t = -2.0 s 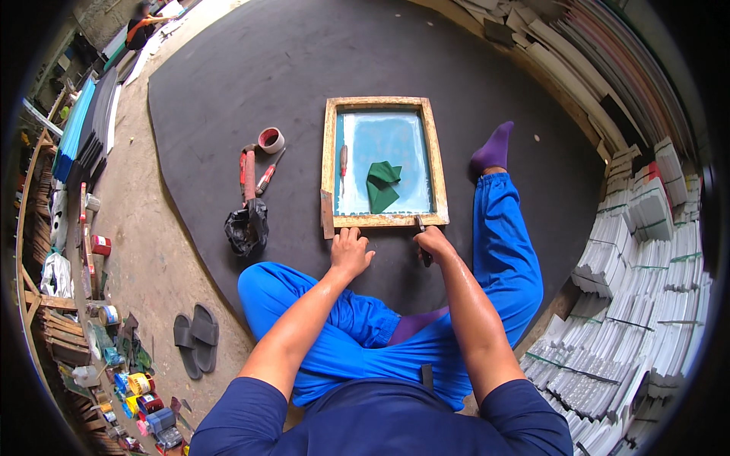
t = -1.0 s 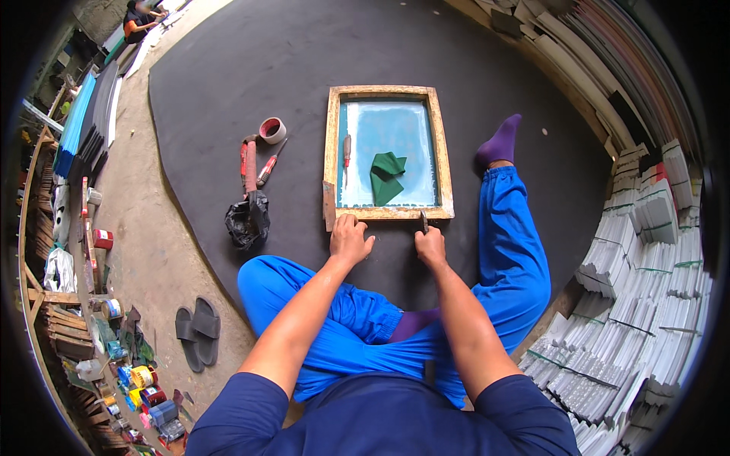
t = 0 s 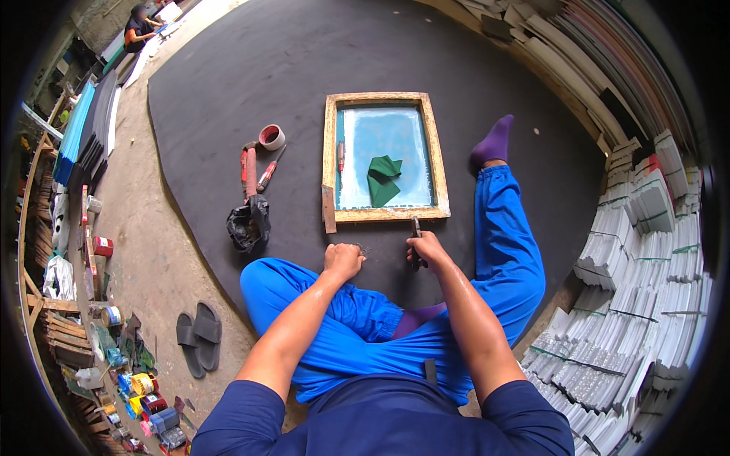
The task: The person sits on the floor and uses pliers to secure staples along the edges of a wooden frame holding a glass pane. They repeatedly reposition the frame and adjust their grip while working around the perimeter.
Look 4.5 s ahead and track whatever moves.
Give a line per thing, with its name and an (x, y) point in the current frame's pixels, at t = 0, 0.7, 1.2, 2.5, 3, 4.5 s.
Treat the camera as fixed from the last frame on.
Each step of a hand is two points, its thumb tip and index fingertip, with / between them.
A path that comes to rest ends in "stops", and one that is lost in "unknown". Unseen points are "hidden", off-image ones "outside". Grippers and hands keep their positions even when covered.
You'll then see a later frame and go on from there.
dark metal pliers: (417, 239) (428, 231) (425, 226) (395, 259) (422, 232) (424, 228)
left hand: (364, 258)/(358, 258) (369, 259)/(358, 258) (373, 256)/(359, 258) (366, 256)/(361, 251) (365, 234)/(363, 213) (361, 223)/(359, 212)
right hand: (406, 240)/(407, 240) (420, 232)/(423, 234) (422, 234)/(420, 240) (390, 264)/(388, 262) (416, 234)/(421, 242) (418, 233)/(425, 237)

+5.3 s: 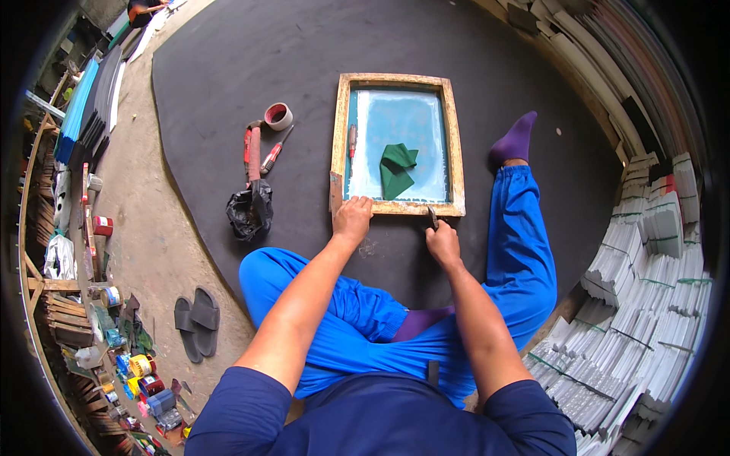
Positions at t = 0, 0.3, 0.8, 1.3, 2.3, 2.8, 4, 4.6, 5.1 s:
dark metal pliers: (435, 222) (434, 224) (443, 220) (438, 217) (392, 250) (420, 247) (435, 222) (441, 225) (438, 216)
left hand: (369, 214)/(368, 200) (371, 212)/(369, 199) (373, 213)/(371, 199) (373, 214)/(371, 200) (375, 240)/(374, 239) (367, 248)/(361, 244) (373, 216)/(372, 200) stops
right hand: (431, 228)/(435, 229) (429, 232)/(432, 234) (441, 230)/(442, 231) (434, 223)/(444, 225) (393, 262)/(395, 258) (414, 253)/(416, 253) (436, 235)/(437, 222) (434, 231)/(436, 228) (443, 227)/(443, 222)

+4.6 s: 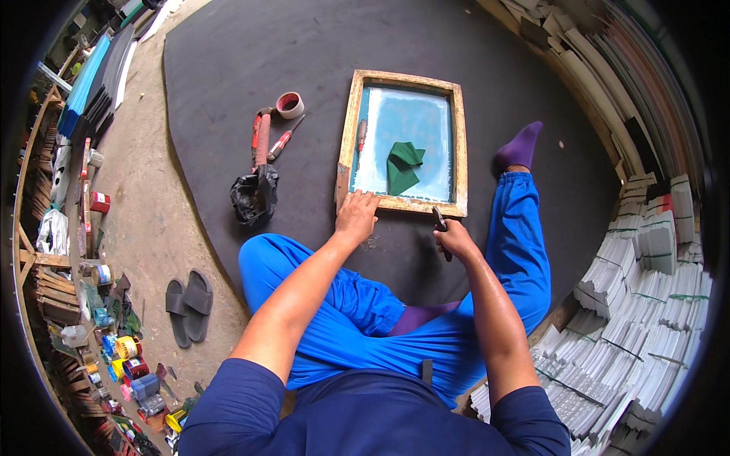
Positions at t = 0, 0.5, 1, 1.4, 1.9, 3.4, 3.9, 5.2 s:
dark metal pliers: (441, 227) (438, 218) (436, 223) (412, 246) (379, 264) (440, 224) (436, 218) (405, 257)
left hand: (375, 218)/(377, 197) (375, 218)/(377, 197) (375, 221)/(376, 200) (392, 220)/(391, 206) (370, 254)/(372, 240) (371, 218)/(366, 196) (372, 218)/(368, 197) (376, 243)/(369, 240)
right hand: (434, 232)/(436, 230) (443, 229)/(443, 224) (436, 234)/(440, 222) (406, 249)/(398, 244) (379, 276)/(358, 264) (436, 231)/(441, 235) (439, 227)/(442, 227) (401, 262)/(396, 256)

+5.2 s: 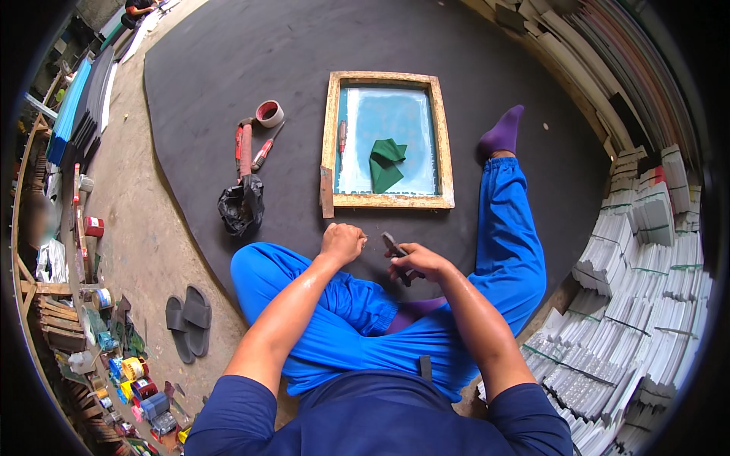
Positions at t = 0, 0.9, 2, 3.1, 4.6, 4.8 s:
dark metal pliers: (397, 253) (433, 217) (388, 244) (423, 220) (381, 251) (394, 245)
right hand: (394, 259)/(389, 253) (426, 213)/(430, 222) (393, 254)/(397, 253) (425, 231)/(426, 231) (376, 258)/(378, 259) (387, 250)/(388, 250)

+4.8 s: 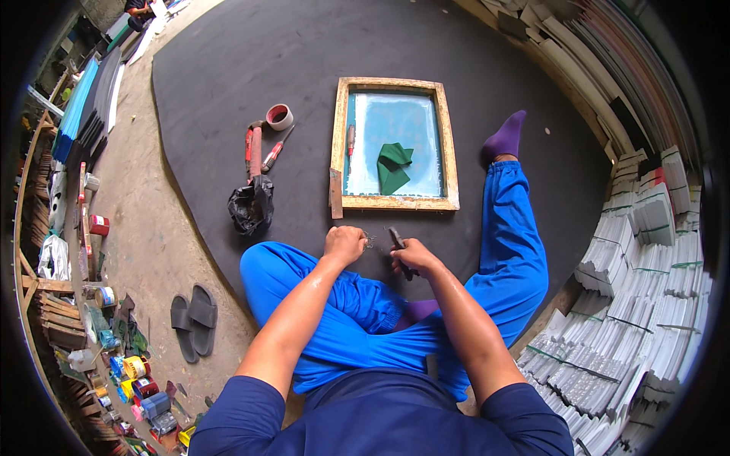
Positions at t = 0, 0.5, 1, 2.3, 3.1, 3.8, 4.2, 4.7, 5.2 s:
dark metal pliers: (399, 247) (422, 225) (422, 219) (386, 250) (426, 225) (427, 219) (423, 219) (421, 227) (420, 228)
left hand: (367, 242)/(361, 240) (370, 238)/(363, 233) (377, 227)/(370, 219) (371, 236)/(369, 234) (371, 237)/(359, 232) (376, 227)/(366, 225) (376, 224)/(367, 222) (374, 225)/(368, 219) (365, 230)/(364, 213)
right hand: (393, 252)/(394, 252) (415, 227)/(422, 236) (419, 229)/(424, 228) (380, 258)/(381, 260) (419, 231)/(428, 238) (430, 230)/(429, 236) (427, 232)/(427, 227) (411, 235)/(411, 234) (415, 237)/(419, 233)

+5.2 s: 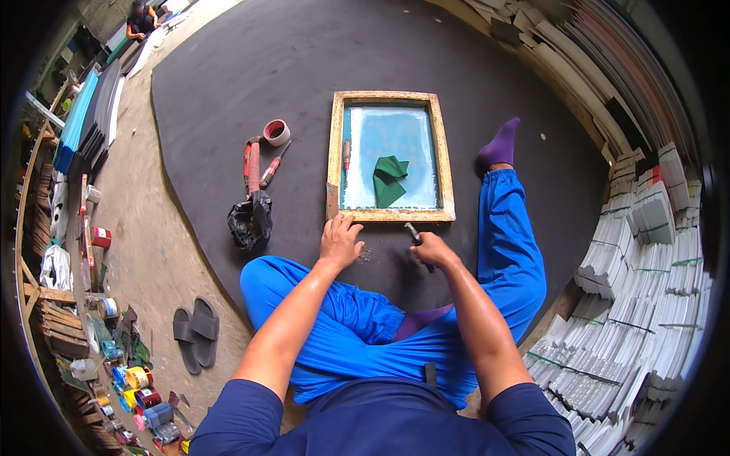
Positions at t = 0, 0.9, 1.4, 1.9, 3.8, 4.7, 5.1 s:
left hand: (362, 243)/(361, 227) (364, 245)/(358, 231) (362, 245)/(356, 232) (360, 247)/(353, 236) (362, 257)/(356, 251) (370, 246)/(365, 235) (369, 244)/(363, 234)
right hand: (412, 248)/(416, 244) (431, 236)/(428, 234) (429, 235)/(428, 230) (428, 238)/(427, 229) (407, 248)/(413, 252) (423, 243)/(428, 240) (421, 243)/(427, 240)

